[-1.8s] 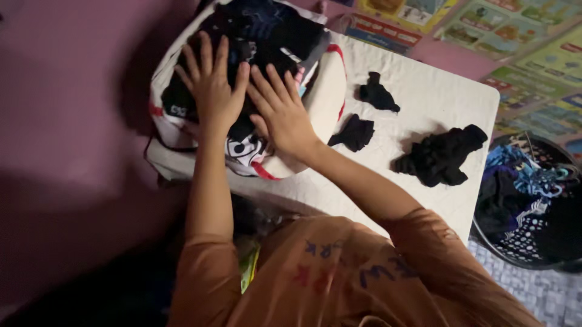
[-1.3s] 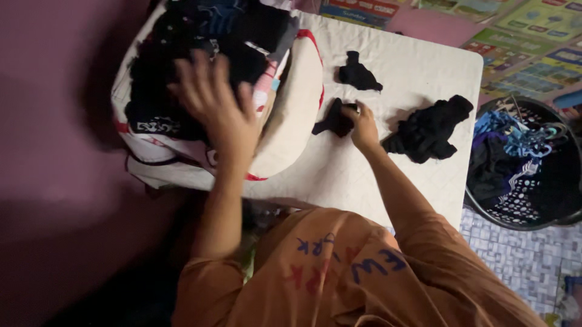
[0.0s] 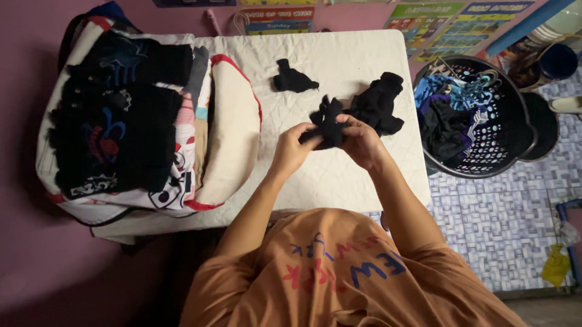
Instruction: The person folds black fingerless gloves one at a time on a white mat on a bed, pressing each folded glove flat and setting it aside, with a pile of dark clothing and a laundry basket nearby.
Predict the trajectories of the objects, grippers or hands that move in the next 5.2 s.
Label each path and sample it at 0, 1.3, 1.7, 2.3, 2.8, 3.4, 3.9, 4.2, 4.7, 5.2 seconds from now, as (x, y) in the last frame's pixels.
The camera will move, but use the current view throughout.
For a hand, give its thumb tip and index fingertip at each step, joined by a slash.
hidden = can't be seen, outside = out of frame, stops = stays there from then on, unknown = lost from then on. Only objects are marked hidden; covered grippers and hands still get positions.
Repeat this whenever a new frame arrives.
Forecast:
black fingerless glove with white print: (328, 125) (325, 137) (320, 134) (318, 132) (316, 133) (327, 117) (319, 128) (316, 130) (318, 145) (312, 144)
left hand: (319, 138)/(315, 129) (310, 121)/(323, 122) (302, 119)/(316, 120) (312, 131)/(312, 127) (311, 132)/(314, 125) (324, 125)/(316, 124) (319, 124)/(317, 125) (321, 126)/(316, 124) (317, 135)/(309, 130) (312, 129)/(308, 129)
right hand: (341, 128)/(336, 118) (337, 115)/(331, 121) (338, 116)/(331, 114) (335, 123)/(341, 122) (332, 127)/(334, 129) (335, 117)/(333, 121) (347, 121)/(349, 124) (327, 135)/(329, 129) (340, 124)/(325, 129) (324, 132)/(327, 126)

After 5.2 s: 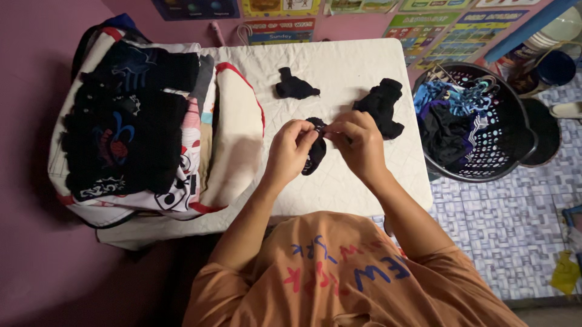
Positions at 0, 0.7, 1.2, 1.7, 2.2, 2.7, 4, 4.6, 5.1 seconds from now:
black fingerless glove with white print: (316, 147) (321, 145) (318, 137) (329, 145) (329, 140) (324, 139) stops
left hand: (316, 133)/(312, 133) (318, 129)/(315, 132) (314, 126)/(308, 122) (324, 133)/(316, 136) (316, 133)/(326, 131) (322, 131)/(320, 133) (320, 131)/(310, 132) (320, 129)/(318, 127) (320, 134)/(317, 128)
right hand: (327, 135)/(330, 129) (335, 130)/(343, 115) (324, 143)/(334, 139) (335, 125)/(330, 131) (338, 122)/(342, 122) (333, 137)/(336, 134) (337, 136)/(338, 126) (337, 121)/(335, 120) (334, 128)/(334, 125)

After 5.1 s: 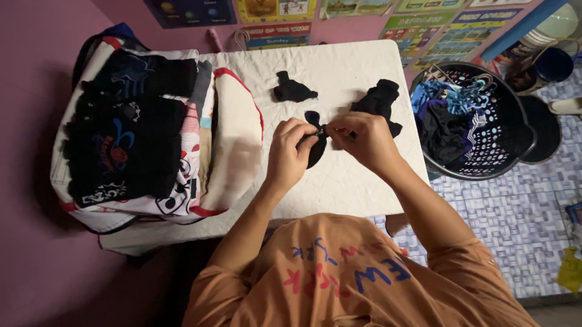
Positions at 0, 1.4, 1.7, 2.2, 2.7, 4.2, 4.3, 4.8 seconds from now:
black fingerless glove with white print: (316, 143) (315, 142) (320, 142) (317, 144) (317, 160) (315, 141) stops
left hand: (315, 137)/(313, 131) (312, 123)/(307, 124) (318, 133)/(309, 135) (311, 132)/(316, 136) (313, 135)/(319, 145) (318, 142)/(312, 135) (315, 137)/(311, 133) (317, 136)/(311, 133)
right hand: (330, 131)/(330, 128) (323, 137)/(328, 133) (328, 127)/(325, 132) (328, 134)/(328, 132) (330, 144)/(327, 137) (330, 143)/(328, 134) (331, 139)/(328, 132) (327, 142)/(325, 134)

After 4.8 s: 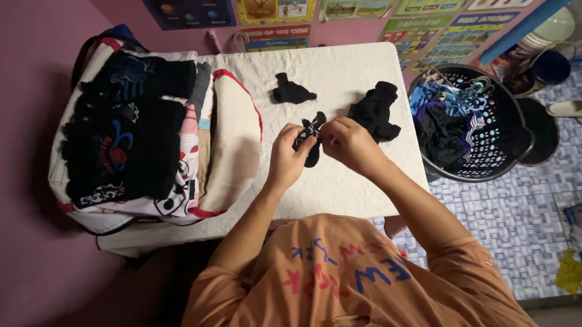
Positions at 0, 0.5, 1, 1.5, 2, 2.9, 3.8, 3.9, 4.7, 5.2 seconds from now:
black fingerless glove with white print: (312, 139) (314, 146) (316, 137) (322, 142) (336, 133) (354, 127) (357, 123) (357, 122) (351, 116) (349, 125)
left hand: (316, 136)/(310, 134) (314, 139)/(309, 139) (316, 133)/(309, 131) (320, 126)/(317, 132) (330, 126)/(323, 128) (352, 117)/(346, 120) (355, 117)/(354, 114) (356, 117)/(354, 113) (344, 112)/(340, 111) (347, 117)/(341, 118)
right hand: (326, 142)/(324, 134) (339, 121)/(337, 119) (356, 103)/(353, 111) (348, 114)/(349, 115) (354, 127)/(342, 129) (368, 125)/(368, 119) (366, 123)/(370, 118) (367, 122)/(368, 119) (365, 110)/(369, 106) (356, 114)/(354, 116)

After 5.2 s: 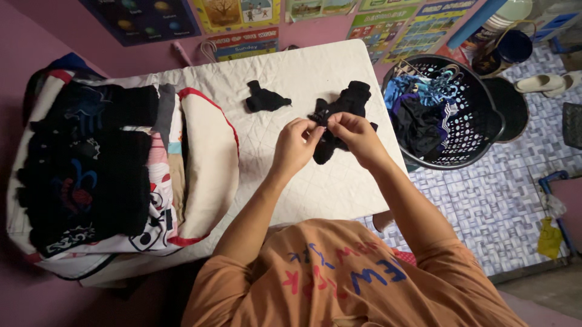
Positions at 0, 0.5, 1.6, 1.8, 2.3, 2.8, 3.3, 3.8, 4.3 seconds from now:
black fingerless glove with white print: (325, 136) (326, 132) (315, 141) (320, 140) (320, 145) (321, 135) (327, 150) (323, 143) (322, 137)
left hand: (322, 129)/(316, 130) (321, 122)/(321, 124) (305, 134)/(313, 122) (312, 141)/(318, 123) (321, 129)/(319, 130) (320, 128)/(318, 130) (334, 136)/(324, 134) (325, 130)/(321, 127) (309, 139)/(306, 140)
right hand: (331, 124)/(329, 126) (335, 127)/(339, 125) (332, 129)/(329, 129) (326, 131)/(331, 130) (337, 123)/(339, 124) (331, 129)/(335, 125) (338, 117)/(337, 126) (335, 133)/(336, 135) (339, 131)/(337, 136)

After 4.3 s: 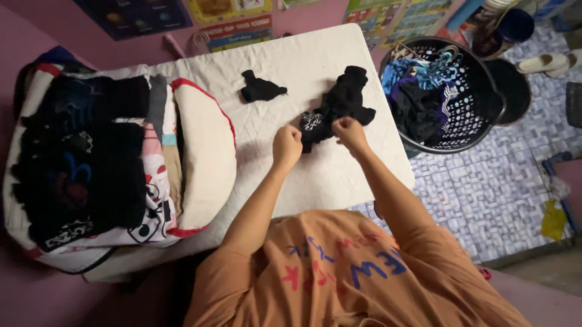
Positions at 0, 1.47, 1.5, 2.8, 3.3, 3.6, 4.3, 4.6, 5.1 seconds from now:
black fingerless glove with white print: (315, 125) (306, 119) (306, 119) (299, 155) (300, 137) (304, 131) (313, 145) (310, 136) (307, 138)
left hand: (302, 128)/(298, 130) (309, 123)/(304, 126) (310, 124)/(305, 126) (308, 140)/(305, 144) (303, 139)/(300, 126) (299, 134)/(297, 116) (307, 121)/(304, 125) (303, 118)/(303, 118) (302, 122)/(300, 123)
right hand: (332, 119)/(331, 124) (318, 122)/(317, 122) (318, 122)/(320, 121) (313, 145)/(314, 141) (316, 126)/(314, 127) (325, 120)/(322, 127) (318, 122)/(319, 116) stops

